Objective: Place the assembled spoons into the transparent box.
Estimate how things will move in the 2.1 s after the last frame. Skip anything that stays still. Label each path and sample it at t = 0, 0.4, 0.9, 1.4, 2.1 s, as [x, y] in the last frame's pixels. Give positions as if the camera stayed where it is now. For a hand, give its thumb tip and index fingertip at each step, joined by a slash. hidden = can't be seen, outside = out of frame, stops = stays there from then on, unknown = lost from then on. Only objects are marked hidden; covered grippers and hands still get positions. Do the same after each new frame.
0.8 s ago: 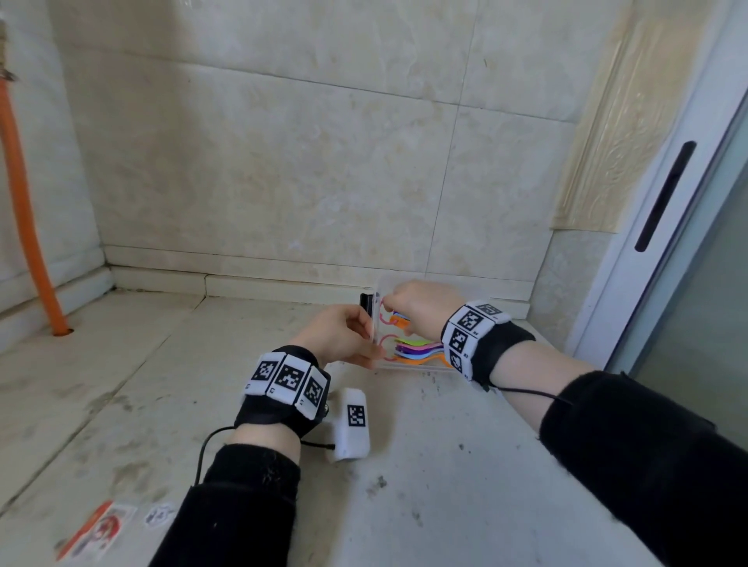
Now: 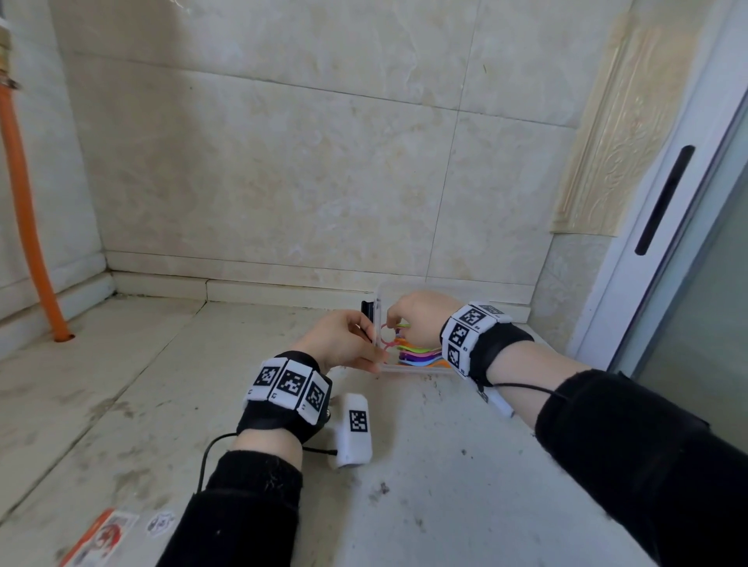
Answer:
transparent plastic box: [421, 339] [420, 335] [408, 349] [401, 341] [392, 316]
colorful measuring spoons on a ring: [414, 347] [423, 341] [408, 353] [401, 346] [391, 324]
left hand: [382, 363]/[373, 340] [384, 354]/[374, 336] [365, 332]/[361, 333] [357, 323]/[353, 323] [371, 307]/[346, 295]
right hand: [401, 326]/[387, 324] [411, 305]/[400, 308] [444, 345]/[445, 336] [444, 332]/[442, 325] [420, 315]/[424, 299]

